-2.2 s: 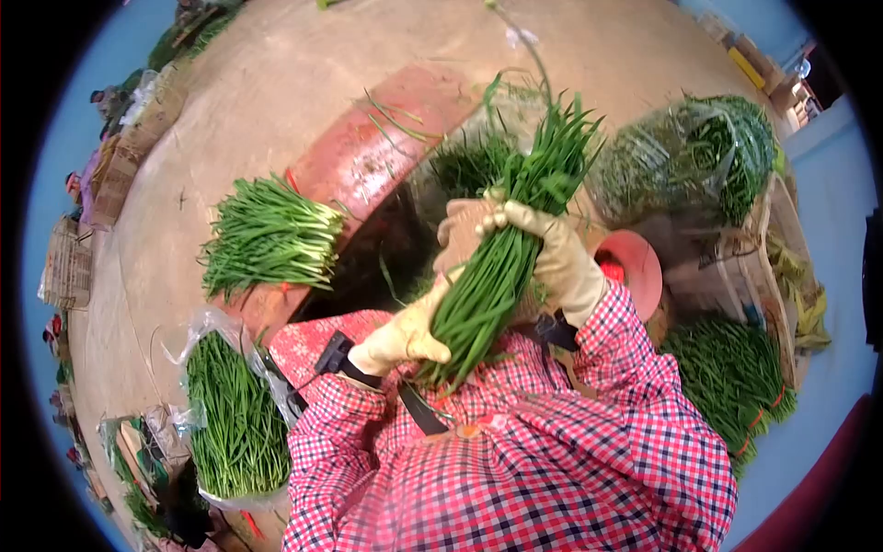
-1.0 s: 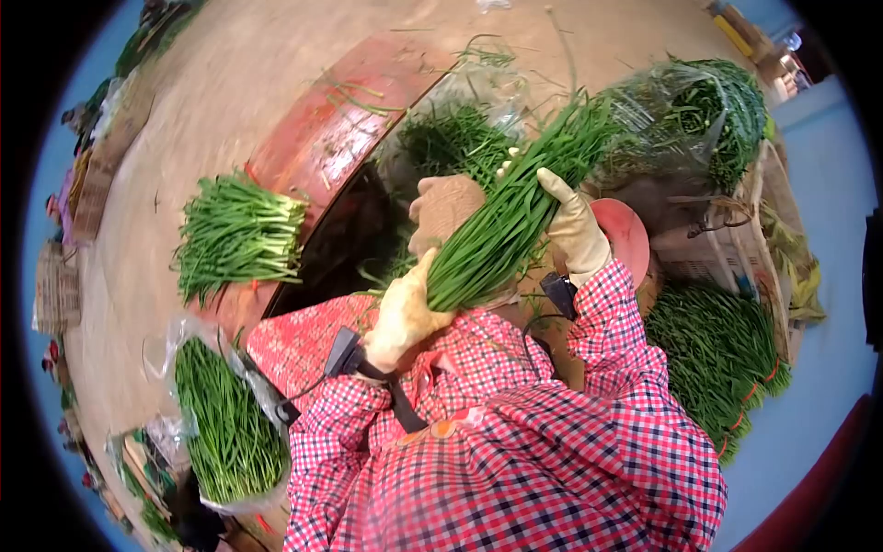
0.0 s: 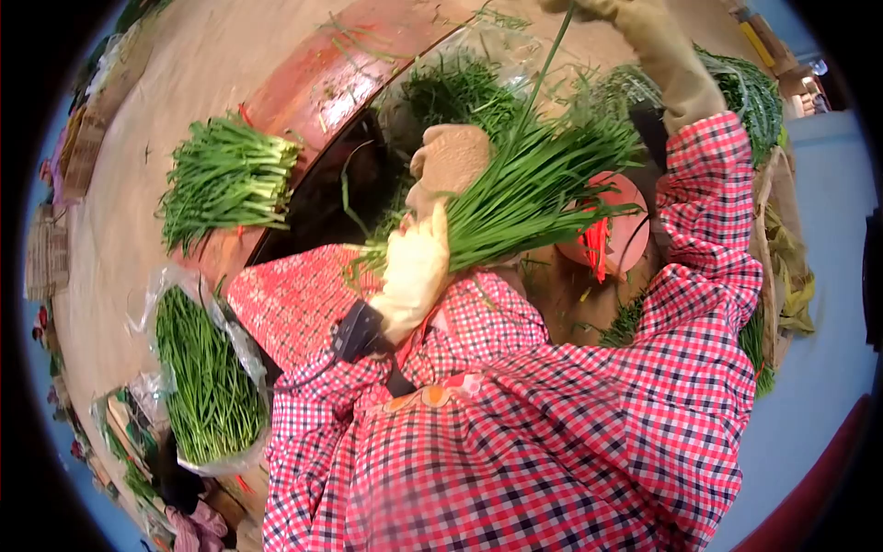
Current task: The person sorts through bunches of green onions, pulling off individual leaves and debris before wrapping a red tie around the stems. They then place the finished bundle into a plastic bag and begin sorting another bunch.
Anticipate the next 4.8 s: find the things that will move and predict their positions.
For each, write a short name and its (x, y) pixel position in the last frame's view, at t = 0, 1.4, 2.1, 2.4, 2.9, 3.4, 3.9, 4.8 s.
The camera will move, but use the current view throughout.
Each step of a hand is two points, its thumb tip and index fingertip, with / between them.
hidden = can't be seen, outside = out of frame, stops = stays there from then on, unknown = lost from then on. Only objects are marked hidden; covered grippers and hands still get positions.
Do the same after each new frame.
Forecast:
bunch of long green onions: (517, 197) (511, 190) (539, 166) (534, 163) (530, 162) (536, 155) (506, 187) (512, 177)
long thin green flower stalk: (548, 62) (533, 76) (411, 43) (420, 104) (388, 125) (420, 111) (386, 70) (673, 67)
left hand: (440, 255)/(433, 200) (452, 261)/(442, 215) (456, 258)/(439, 241) (455, 265)/(442, 223) (451, 265)/(433, 237) (449, 258)/(438, 222) (454, 256)/(440, 195) (450, 260)/(444, 207)
right hand: outside (525, 97)/(501, 92) (445, 201)/(447, 203) (449, 200)/(450, 195) (443, 213)/(446, 201) (461, 186)/(459, 200) (501, 177)/(491, 174) (654, 173)/(637, 168)

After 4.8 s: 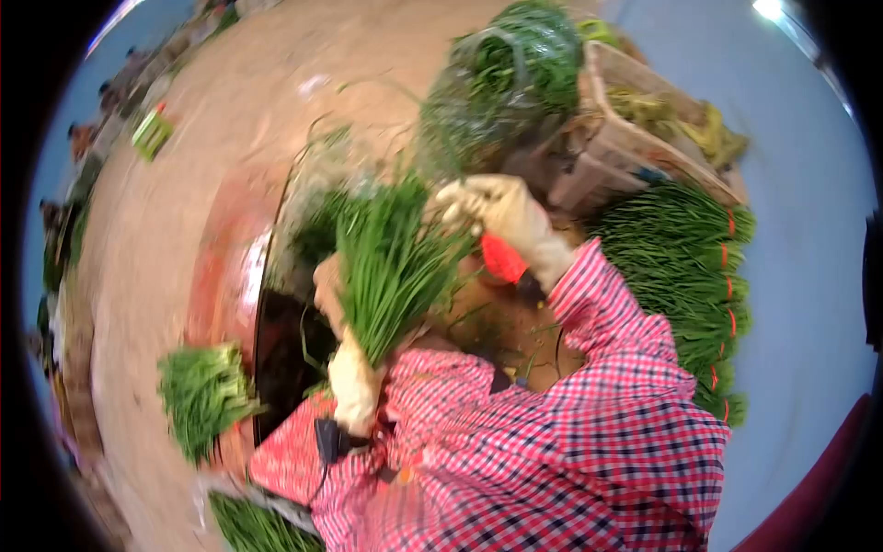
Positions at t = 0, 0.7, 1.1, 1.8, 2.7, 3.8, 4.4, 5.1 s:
bunch of long green onions: (386, 269) (390, 273) (383, 281) (386, 286) (385, 287) (366, 293) (371, 305) (367, 256)
long thin green flower stalk: hidden hidden hidden hidden (294, 239) hidden (307, 275) (263, 364)
left hand: (384, 363)/(352, 329) (379, 360)/(350, 331) (385, 362)/(340, 328) (359, 357)/(339, 330) (355, 357)/(337, 330) (378, 361)/(346, 344) stops
right hand: (458, 194)/(446, 200) (547, 157)/(542, 156) (473, 305)/(476, 301) (356, 163)/(352, 155) (265, 203)/(273, 208) (196, 316)/(200, 325) (319, 285)/(315, 286) (330, 333)/(324, 331)

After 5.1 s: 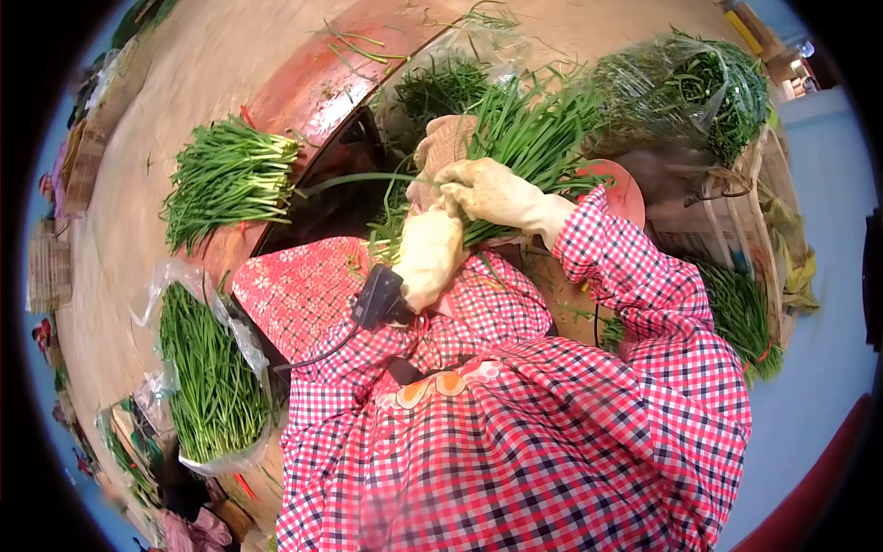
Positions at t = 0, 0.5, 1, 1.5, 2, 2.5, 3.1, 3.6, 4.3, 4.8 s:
bunch of long green onions: (517, 149) (520, 156) (526, 160) (522, 157) (510, 153) (466, 122) (420, 138) (360, 83) outside outside
left hand: (456, 249)/(435, 213) (469, 246)/(457, 198) (477, 245)/(468, 197) (488, 242)/(482, 207) (473, 242)/(473, 215) (457, 246)/(459, 214) (411, 233)/(419, 199) (379, 219)/(374, 152) (339, 9)/outside outside
right hand: (450, 192)/(438, 187) (589, 192)/(574, 180) (788, 162)/(789, 172) (563, 243)/(553, 224) (539, 157)/(529, 142) (502, 86)/(502, 81) (529, 211)/(526, 207) (400, 143)/(370, 137) outside outside

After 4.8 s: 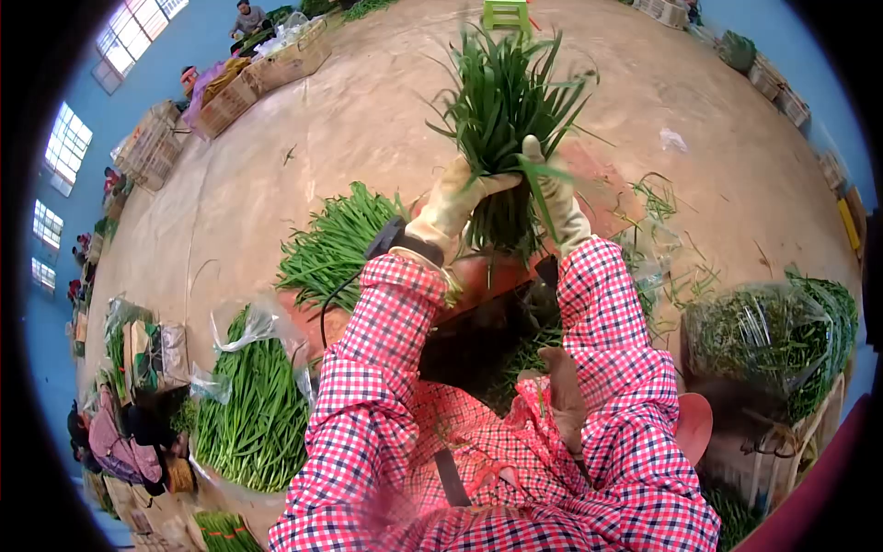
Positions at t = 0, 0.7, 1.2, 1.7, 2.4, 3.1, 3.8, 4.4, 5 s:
bunch of long green onions: (504, 145) (493, 138) (499, 152) (533, 163) (565, 188) (521, 319) (489, 336) (469, 342) (467, 348)
left hand: (500, 157)/(509, 147) (503, 170)/(507, 147) (518, 164)/(519, 143) (466, 156)/(458, 114) (531, 164)/(508, 100) (552, 167)/(565, 155) (342, 96)/(401, 147) (216, 149)/(248, 169) (328, 142)/(353, 164)
right hand: (521, 142)/(510, 152) (479, 158)/(478, 144) (475, 130)/(489, 117) (546, 105)/(551, 120) (570, 100)/(570, 87) (545, 190)/(568, 86) (585, 399)/(598, 375) (645, 378)/(593, 304) (628, 397)/(615, 383)

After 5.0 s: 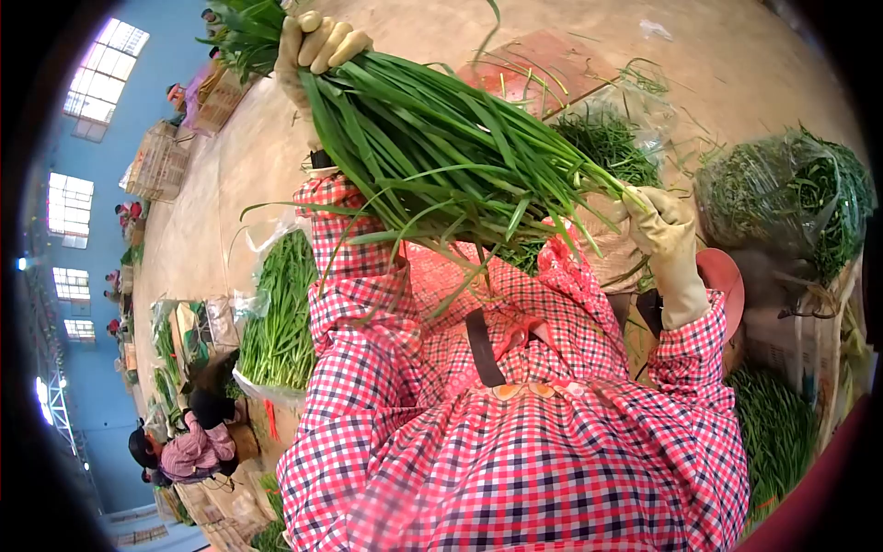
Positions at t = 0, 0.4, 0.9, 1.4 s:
bunch of long green onions: (428, 138) (428, 155) (375, 157) (356, 152)
left hand: (286, 25)/(301, 25) (301, 66)/(303, 88) (231, 82)/(241, 82) (233, 64)/(247, 64)
right hand: (629, 199)/(616, 192) (638, 204)/(628, 218) (683, 210)/(678, 202) (474, 168)/(428, 144)

